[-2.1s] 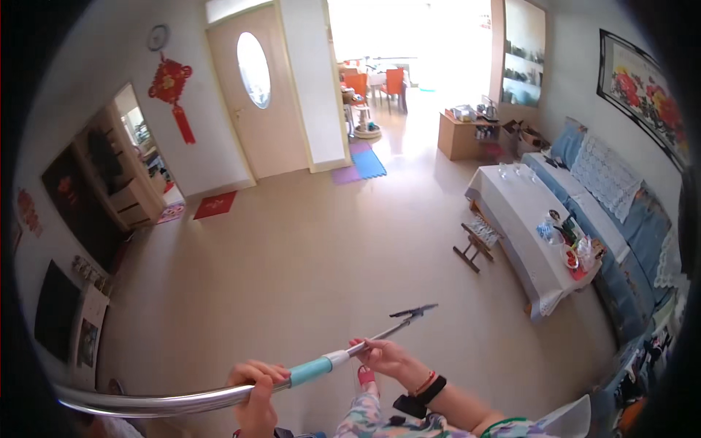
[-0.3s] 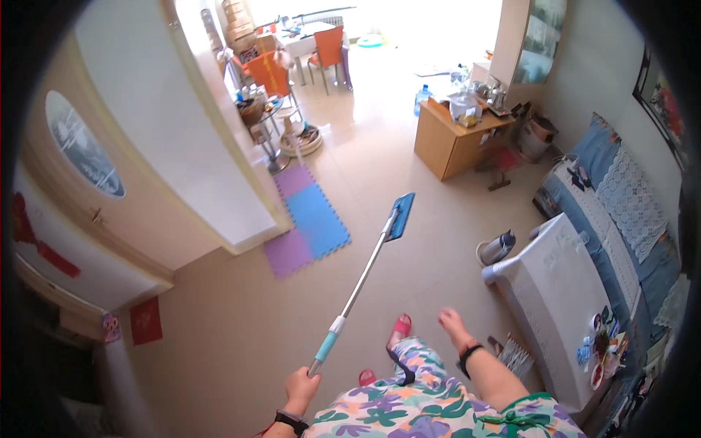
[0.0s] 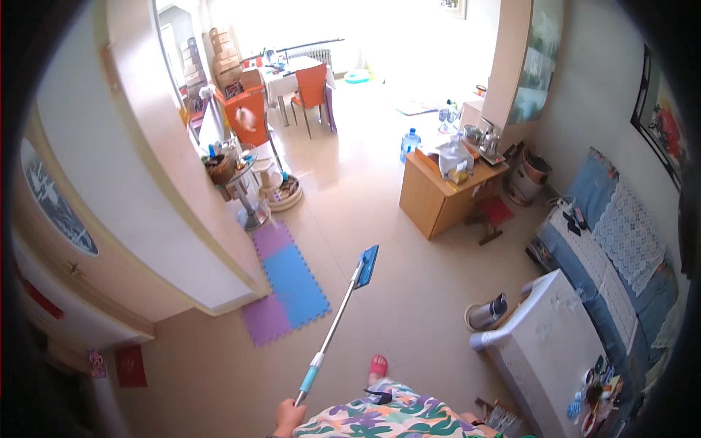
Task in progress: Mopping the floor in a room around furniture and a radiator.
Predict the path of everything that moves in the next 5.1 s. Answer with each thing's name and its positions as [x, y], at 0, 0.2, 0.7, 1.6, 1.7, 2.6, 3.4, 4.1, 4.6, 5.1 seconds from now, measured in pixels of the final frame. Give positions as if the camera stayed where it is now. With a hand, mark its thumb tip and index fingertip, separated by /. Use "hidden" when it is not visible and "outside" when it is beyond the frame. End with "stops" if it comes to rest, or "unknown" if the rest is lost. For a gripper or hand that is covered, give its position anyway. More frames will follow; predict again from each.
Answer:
flat mop with blue head and metal handle: [333, 328] [346, 288] [347, 214] [370, 133] [371, 125] [390, 101] [414, 102] [402, 92] [401, 83] [410, 96]
left hand: [305, 407]/[299, 408] [313, 367]/[305, 368] [319, 262]/[314, 266] [350, 144]/[347, 147] [351, 135]/[348, 138] [372, 100]/[370, 102] [400, 99]/[401, 101] [378, 76]/[378, 80] [371, 59]/[370, 60] [374, 69]/[372, 70]
right hand: [454, 418]/[460, 420] [455, 368]/[453, 370] [422, 224]/[417, 230] [397, 125]/[393, 127] [388, 118]/[384, 123] [401, 91]/[400, 90] [413, 100]/[408, 101] [393, 95]/[389, 97] [391, 93]/[390, 93] [395, 100]/[395, 100]

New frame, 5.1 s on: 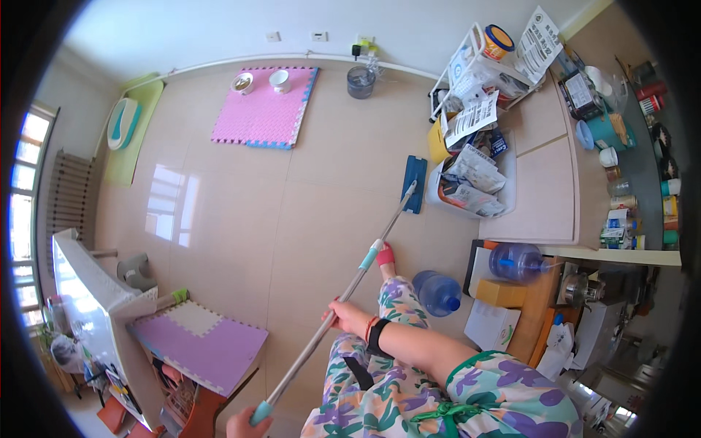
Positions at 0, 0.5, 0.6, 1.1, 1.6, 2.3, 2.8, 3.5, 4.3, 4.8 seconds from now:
flat mop with blue head and metal handle: [359, 276] [391, 185] [394, 168] [390, 145] [350, 239] [326, 217] [353, 83] [356, 105] [371, 73] [365, 65]
left hand: [269, 422]/[258, 414] [328, 338]/[314, 331] [338, 312]/[325, 304] [346, 284]/[340, 269] [305, 405]/[301, 396] [246, 374]/[240, 367] [237, 107]/[239, 91] [253, 158]/[250, 135] [258, 92]/[263, 67] [239, 80]/[260, 48]
right hand: [328, 307]/[328, 306] [366, 218]/[365, 224] [372, 197]/[371, 203] [374, 169]/[381, 161] [333, 266]/[339, 267] [307, 235]/[308, 236] [353, 101]/[355, 99] [351, 119]/[354, 121] [360, 90]/[361, 92] [356, 80]/[355, 85]

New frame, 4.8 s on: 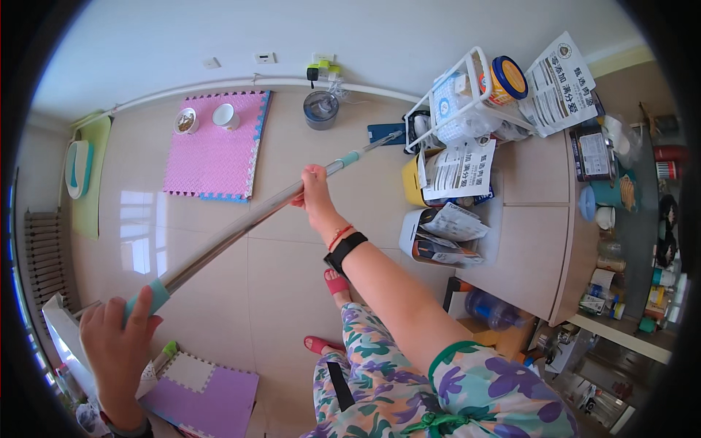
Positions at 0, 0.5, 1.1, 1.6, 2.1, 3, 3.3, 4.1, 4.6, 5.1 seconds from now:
flat mop with blue head and metal handle: [311, 181] [328, 184] [334, 228] [327, 283] [280, 338] [265, 302] [284, 386] [347, 290] [342, 350] [316, 392]
left hand: [150, 320]/[144, 286] [147, 368]/[135, 336] [252, 415]/[239, 402] [283, 435]/[287, 429] outside outside/[284, 436] outside [322, 428]/[326, 421] outside outside
right hand: [305, 171]/[305, 169] [292, 191]/[292, 196] [311, 244]/[316, 228] [317, 289]/[319, 279] [277, 342]/[278, 334] [270, 308]/[273, 300] [284, 408]/[290, 396] [337, 293]/[337, 286] [326, 364]/[331, 349] [301, 416]/[306, 413]

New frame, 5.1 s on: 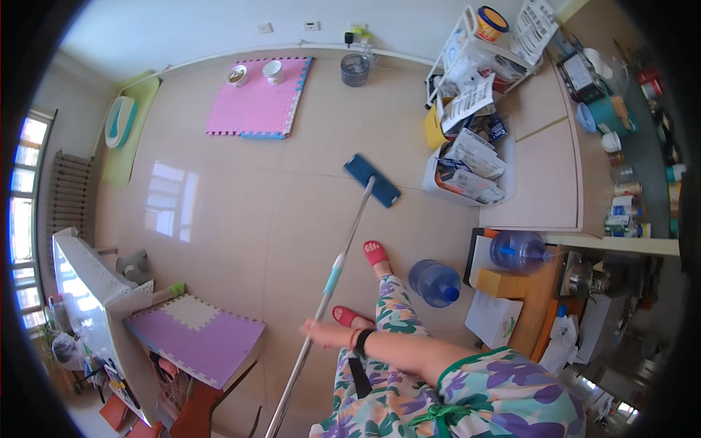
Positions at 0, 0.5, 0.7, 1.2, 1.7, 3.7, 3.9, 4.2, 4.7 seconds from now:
flat mop with blue head and metal handle: [326, 296] [345, 207] [302, 275] [259, 305] [193, 247] [105, 125] [114, 106] [117, 116] [104, 183]
left hand: outside [291, 369]/[286, 356] [271, 437]/[272, 430] outside [147, 400]/[149, 396] [56, 185]/[53, 182] [67, 164]/[65, 160] [75, 176]/[75, 170] [53, 265]/[55, 268]
right hand: [303, 327]/[310, 330] [340, 212]/[341, 213] [295, 290]/[299, 290] [267, 321]/[269, 305] [200, 279]/[212, 256] [115, 143]/[123, 137] [128, 123]/[135, 119] [132, 129]/[141, 127] [105, 215]/[114, 215]

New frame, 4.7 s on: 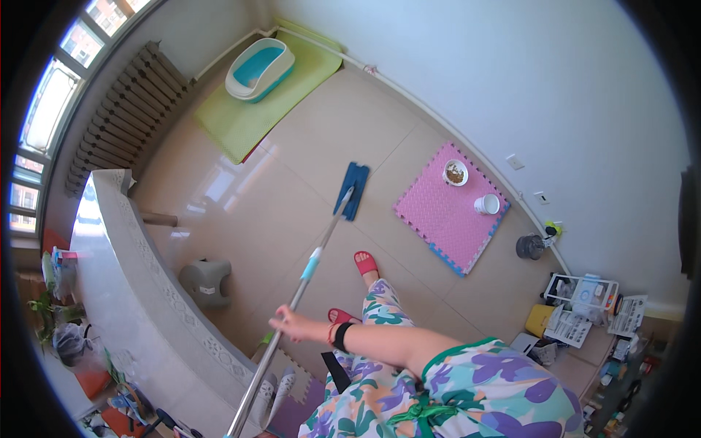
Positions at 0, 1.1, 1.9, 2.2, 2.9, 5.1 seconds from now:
flat mop with blue head and metal handle: [303, 285] [360, 175] [311, 277] [300, 291] [329, 142] [254, 237]
left hand: outside [272, 306]/[268, 302] outside/[274, 435] [247, 435]/[250, 432] [217, 240]/[216, 240] [231, 398]/[242, 403]
right hand: [273, 318]/[279, 311] [343, 195]/[346, 190] [301, 304]/[306, 298] [283, 307]/[293, 306] [313, 172]/[323, 165] [261, 277]/[262, 278]

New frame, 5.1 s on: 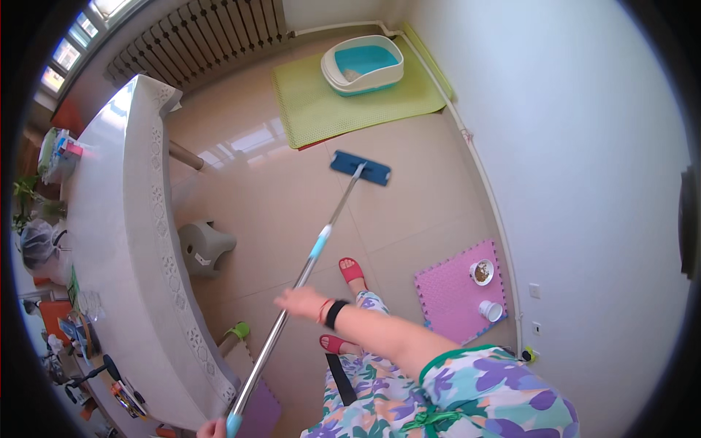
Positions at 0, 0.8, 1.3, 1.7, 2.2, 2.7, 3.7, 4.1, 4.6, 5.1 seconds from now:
flat mop with blue head and metal handle: [307, 269] [295, 325] [303, 287] [295, 257] [286, 253] [304, 253] [410, 172] [405, 168] [293, 259] [271, 312]
left hand: [223, 418]/[230, 424] outside [223, 431]/[224, 430] [206, 424]/[209, 424] [180, 433]/[183, 432] [205, 425]/[206, 426] [314, 278]/[307, 278] [339, 258]/[332, 252] [210, 416]/[217, 421] outside
right hand: [289, 305]/[289, 304] [275, 341]/[285, 337] [290, 293]/[298, 294] [282, 271]/[289, 275] [276, 274]/[288, 282] [292, 272]/[302, 280] [391, 185]/[390, 191] [396, 176]/[399, 174] [274, 279]/[287, 275] [268, 337]/[280, 316]

